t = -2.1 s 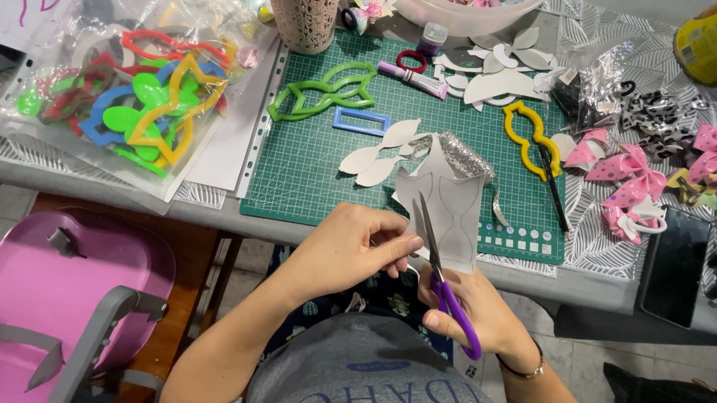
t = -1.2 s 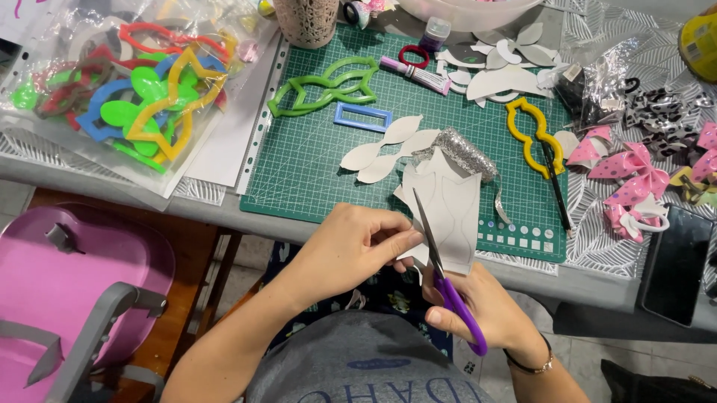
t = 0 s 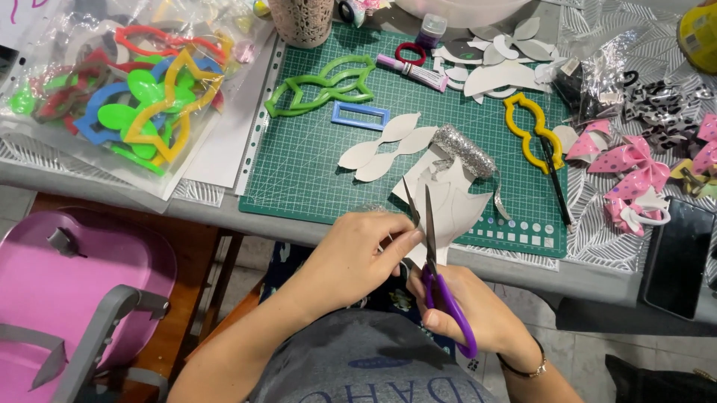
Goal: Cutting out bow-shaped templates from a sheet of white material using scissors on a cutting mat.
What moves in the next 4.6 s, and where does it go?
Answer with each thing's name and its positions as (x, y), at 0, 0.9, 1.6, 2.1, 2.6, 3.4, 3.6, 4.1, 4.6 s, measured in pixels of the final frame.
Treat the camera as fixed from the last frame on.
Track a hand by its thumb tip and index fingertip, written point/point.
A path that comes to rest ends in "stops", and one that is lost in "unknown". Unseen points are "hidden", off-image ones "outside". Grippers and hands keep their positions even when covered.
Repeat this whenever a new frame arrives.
purple-handled scissors: (432, 269) (435, 270) (436, 272) (436, 275) (430, 275) (422, 278) (421, 281) stops
white sheet with traced bow outlines: (446, 210) (449, 212) (450, 213) (445, 215) (433, 211) (429, 213) (429, 215) (433, 217) (435, 219)
left hand: (419, 234)/(407, 256) (421, 237)/(398, 261) (421, 244)/(414, 270) (422, 245)/(414, 273) (420, 235)/(419, 243) (412, 239)/(406, 249) (414, 236)/(404, 236) (414, 231)/(406, 245) (412, 232)/(416, 232)
right hand: (425, 316)/(436, 309) (421, 313)/(443, 306) (427, 316)/(442, 307) (421, 317)/(447, 310) (415, 311)/(427, 307) (402, 308)/(420, 309) stops

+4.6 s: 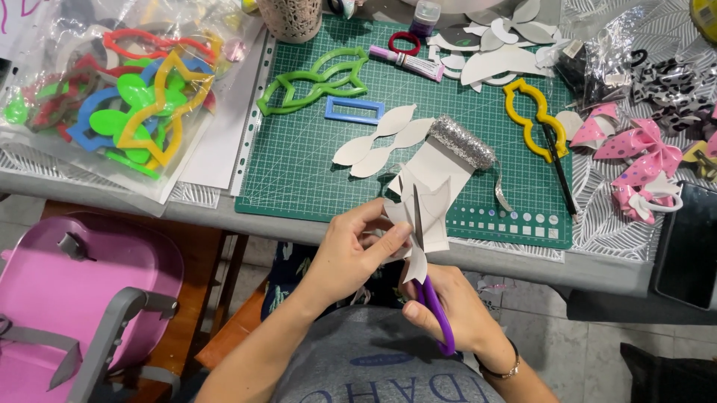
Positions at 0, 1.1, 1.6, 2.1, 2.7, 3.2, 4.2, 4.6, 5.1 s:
purple-handled scissors: (423, 279) (420, 275) (420, 277) (424, 274) (429, 273) (431, 270) (432, 268) (436, 264) (427, 266)
white sheet with traced bow outlines: (431, 213) (441, 224) (441, 224) (439, 226) (445, 233) (445, 236) (446, 246) (448, 244) (408, 203)
left hand: (408, 227)/(412, 227) (409, 233)/(410, 234) (411, 224)/(413, 236) (409, 227)/(409, 242) (410, 227)/(405, 246) (414, 227)/(416, 230) (417, 237)/(420, 239) (422, 236)/(417, 241) (400, 204)/(404, 212)
right hand: (404, 306)/(422, 305) (407, 300)/(406, 299) (404, 301)/(408, 298) (406, 299)/(413, 304) (410, 301)/(420, 302) (414, 301)/(416, 299) (415, 303)/(437, 302) (415, 293)/(429, 298) (417, 312)/(429, 297)

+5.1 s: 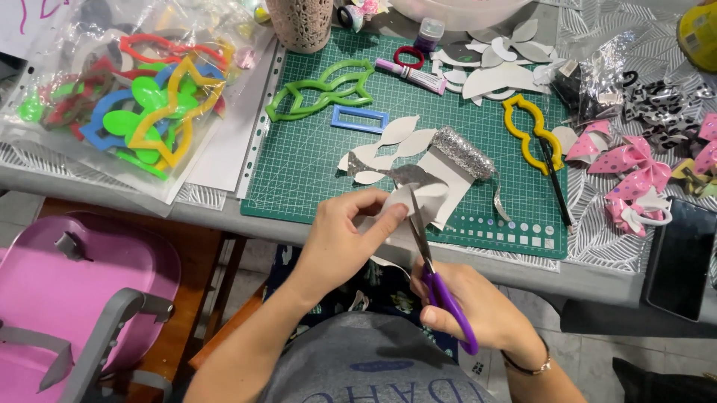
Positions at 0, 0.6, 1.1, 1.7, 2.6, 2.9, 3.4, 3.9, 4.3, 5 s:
purple-handled scissors: (429, 269) (441, 263) (442, 264) (444, 269) (445, 267) (435, 265) (428, 258) (426, 250) (424, 233) (504, 254)
white sheet with traced bow outlines: (412, 207) (421, 229) (421, 232) (424, 240) (422, 245) (441, 235) (446, 225) (441, 205) (440, 197) (415, 210)
white bow cutout with notched tail: hidden hidden hidden hidden hidden hidden hidden (413, 220) (414, 218) (361, 125)
left hand: (404, 208)/(408, 216) (412, 225)/(421, 235) (416, 228)/(424, 238) (422, 236)/(407, 259) (419, 226)/(415, 241) (420, 224)/(421, 237) (421, 223)/(422, 231) (417, 217)/(418, 224) (414, 210)/(417, 216) (410, 174)/(385, 159)
right hand: (420, 313)/(430, 300) (443, 314)/(445, 298) (441, 315)/(451, 301) (440, 320)/(451, 305) (433, 309)/(454, 302) (425, 307)/(434, 300) (407, 291)/(420, 292) (401, 280)/(414, 289) (400, 257)/(410, 271) (472, 269)/(471, 286)

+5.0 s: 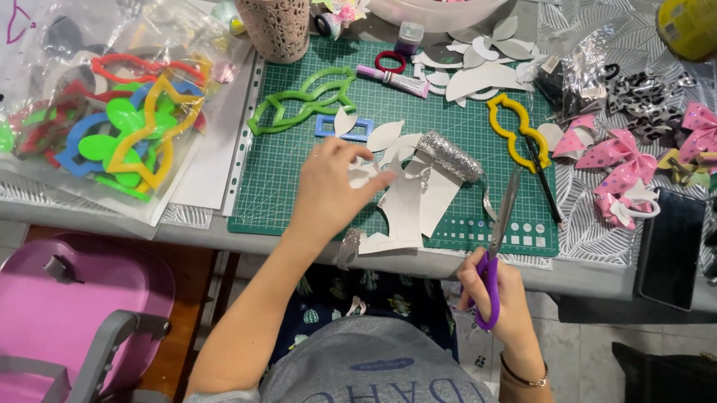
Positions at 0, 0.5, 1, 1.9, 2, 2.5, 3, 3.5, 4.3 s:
purple-handled scissors: (493, 252) (484, 235) (445, 169) (479, 255) (453, 290) (425, 291) (426, 285) (427, 290) (431, 289)
white sheet with traced bow outlines: (402, 213) (407, 216) (403, 218) (373, 232) (364, 231) (371, 236) (372, 238) (373, 244) (377, 253)
left hand: (395, 177)/(369, 162) (403, 196)/(395, 194) (424, 259)/(414, 249) (404, 240)/(403, 222) (396, 237)/(389, 205) (400, 245)/(408, 230) (402, 245)/(395, 264) (404, 253)/(410, 256) (412, 261)/(412, 271)
right hand: (462, 269)/(463, 285) (435, 250)/(456, 261) (413, 193)/(435, 193) (444, 276)/(446, 279) (433, 325)/(433, 312) (411, 338)/(416, 315) stops

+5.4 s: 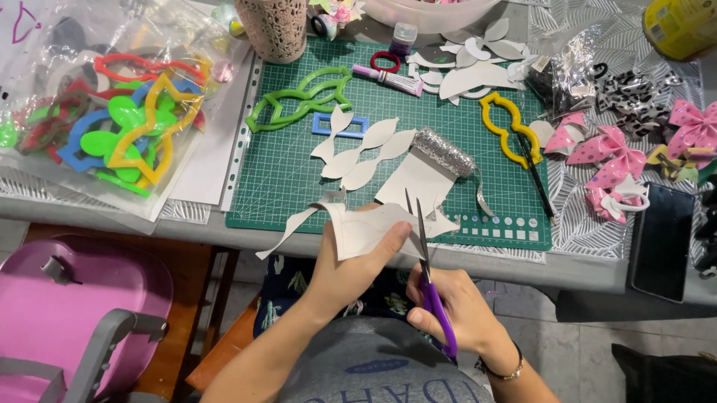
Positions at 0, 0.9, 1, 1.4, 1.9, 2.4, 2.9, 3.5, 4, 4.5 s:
white sheet with traced bow outlines: (372, 229) (378, 253) (378, 253) (380, 253) (384, 256) (387, 215) (384, 195) (389, 194) (390, 195) (395, 198)
small jagged white offcut: (441, 225) (449, 209) (449, 208) (449, 208) (451, 210) (438, 254) stops
left hand: (406, 225)/(403, 229) (409, 238)/(398, 251) (409, 238)/(398, 254) (411, 239)/(400, 250) (414, 241)/(401, 254) (414, 235)/(416, 230) (399, 225)/(399, 222) (400, 224)/(395, 236) (401, 225)/(396, 237) (402, 221)/(404, 233)
right hand: (406, 311)/(425, 308) (400, 300)/(404, 297) (400, 300)/(407, 299) (401, 299)/(409, 308) (405, 297)/(408, 306) (412, 295)/(419, 296) (414, 316)/(416, 305) (409, 315)/(418, 302) (407, 311)/(425, 306) (404, 312)/(423, 309)

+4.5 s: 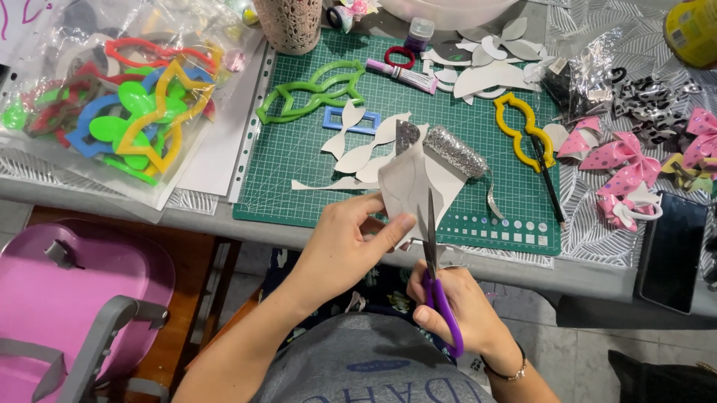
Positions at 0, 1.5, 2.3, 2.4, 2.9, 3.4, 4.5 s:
white sheet with traced bow outlines: (408, 193) (416, 200) (419, 211) (418, 212) (421, 217) (424, 221) (422, 229)
left hand: (414, 216)/(415, 229) (417, 229)/(396, 255) (414, 230)/(400, 257) (415, 231)/(388, 259) (415, 236)/(397, 264) (415, 238)/(388, 266) (413, 237)/(407, 252)
right hand: (412, 308)/(429, 306) (418, 310)/(432, 305) (422, 316)/(437, 304) (419, 315)/(440, 308) (423, 318)/(444, 306) (424, 319)/(446, 310) (424, 319)/(439, 308)

